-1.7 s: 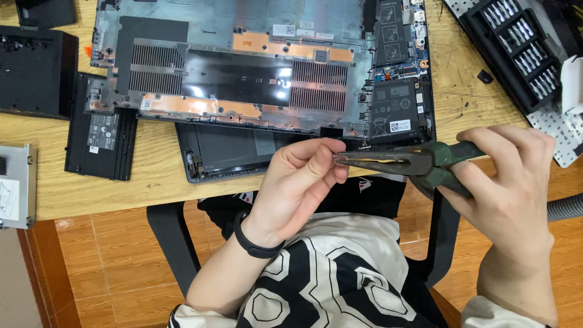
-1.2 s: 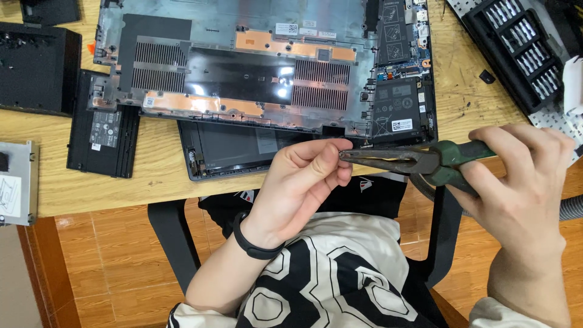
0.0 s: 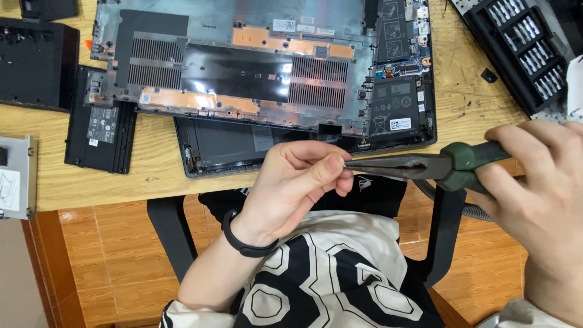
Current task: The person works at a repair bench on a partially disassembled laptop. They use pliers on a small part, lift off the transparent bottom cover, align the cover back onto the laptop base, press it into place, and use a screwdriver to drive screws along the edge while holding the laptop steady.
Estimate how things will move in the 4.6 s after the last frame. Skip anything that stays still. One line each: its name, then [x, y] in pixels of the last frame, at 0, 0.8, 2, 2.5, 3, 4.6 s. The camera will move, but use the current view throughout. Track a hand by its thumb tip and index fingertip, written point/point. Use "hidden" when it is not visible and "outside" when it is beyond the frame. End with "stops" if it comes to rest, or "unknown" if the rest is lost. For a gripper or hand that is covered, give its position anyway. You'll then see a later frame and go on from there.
green-handled needle-nose pliers: [441, 167] [437, 154] hidden hidden [568, 82] hidden
tiny metal screw: [345, 164] [331, 146] [261, 150] hidden hidden hidden
left hand: [331, 160]/[345, 158] [314, 146]/[334, 149] [247, 154]/[266, 151] [198, 145]/[222, 166] [150, 156]/[183, 174] [263, 264]/[262, 259]
right hand: [454, 179]/[490, 173] [471, 169]/[484, 158] unknown

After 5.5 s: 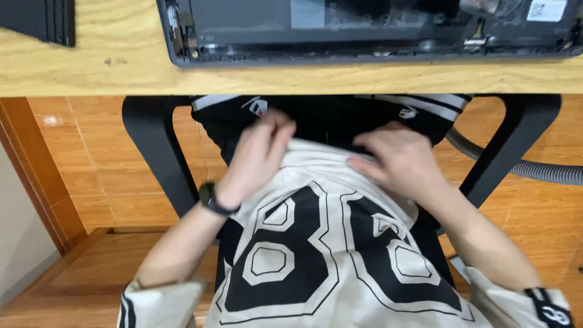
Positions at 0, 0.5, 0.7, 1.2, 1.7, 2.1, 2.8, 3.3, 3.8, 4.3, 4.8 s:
left hand: [290, 126]/[290, 126] [276, 76]/[277, 70] [277, 80]/[279, 72] [281, 93]/[282, 94] [330, 126]/[327, 123] [331, 98]/[332, 90] [323, 119]/[319, 84] [342, 113]/[346, 79] [335, 136]/[343, 106] [329, 137]/[337, 111] [347, 95]/[353, 69]
right hand: [366, 143]/[370, 127] [372, 97]/[372, 88] [365, 104]/[370, 95] [346, 119]/[350, 110] [347, 130]/[346, 117] [310, 95]/[311, 92] [254, 89]/[271, 102] [256, 116]/[278, 140] [322, 126]/[314, 132] [341, 90]/[307, 81] [374, 88]/[360, 80]

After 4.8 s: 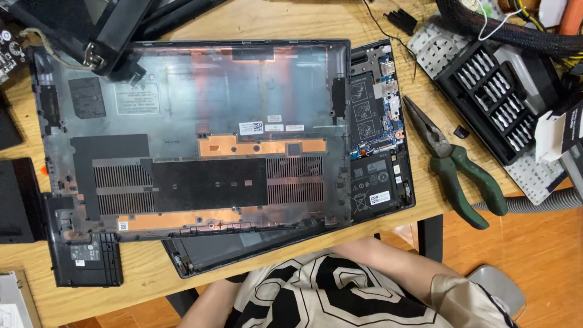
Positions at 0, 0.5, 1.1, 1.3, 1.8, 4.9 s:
laptop bottom cover with copper foil strips: [199, 139] [199, 139] [199, 139] [199, 139] [153, 117] [124, 155]
left hand: [293, 222]/[293, 204] [288, 225]/[287, 207] [302, 301]/[310, 274] [254, 256]/[255, 228] [188, 217]/[200, 190] outside
right hand: [304, 240]/[296, 232] [311, 224]/[310, 217] [318, 243]/[313, 231] [319, 252]/[316, 245] [311, 260]/[312, 254] [320, 289]/[315, 283]

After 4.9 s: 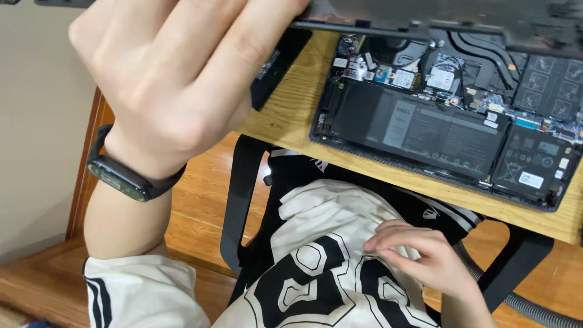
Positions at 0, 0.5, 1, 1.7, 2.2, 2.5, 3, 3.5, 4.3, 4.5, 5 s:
laptop bottom cover with copper foil strips: [392, 14] [280, 49] [242, 61] [398, 54] [396, 54] [348, 77] [307, 124] [305, 129] [293, 147] [274, 153] [322, 143]
right hand: [380, 256]/[377, 249] [414, 295]/[415, 282] outside [544, 258]/[544, 250] outside outside outside [579, 233]/outside [568, 90]/[574, 80] [545, 89]/[552, 80] [547, 105]/[550, 93]

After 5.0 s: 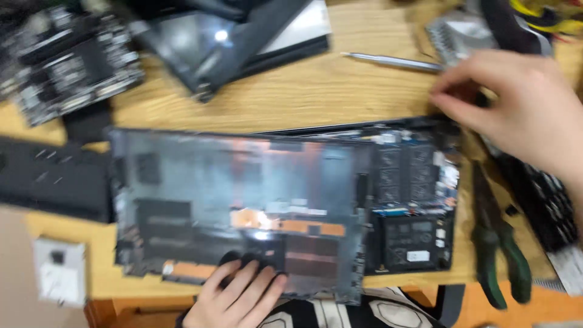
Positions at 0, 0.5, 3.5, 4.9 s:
laptop bottom cover with copper foil strips: [241, 211] [257, 215] [416, 136] [323, 224]
left hand: [267, 288]/[279, 274] [263, 306]/[277, 289] [121, 144]/[116, 138] [66, 218]/[103, 182]
right hand: [438, 101]/[438, 88] [419, 110]/[415, 96] [524, 295]/[512, 280] [499, 265]/[517, 268]

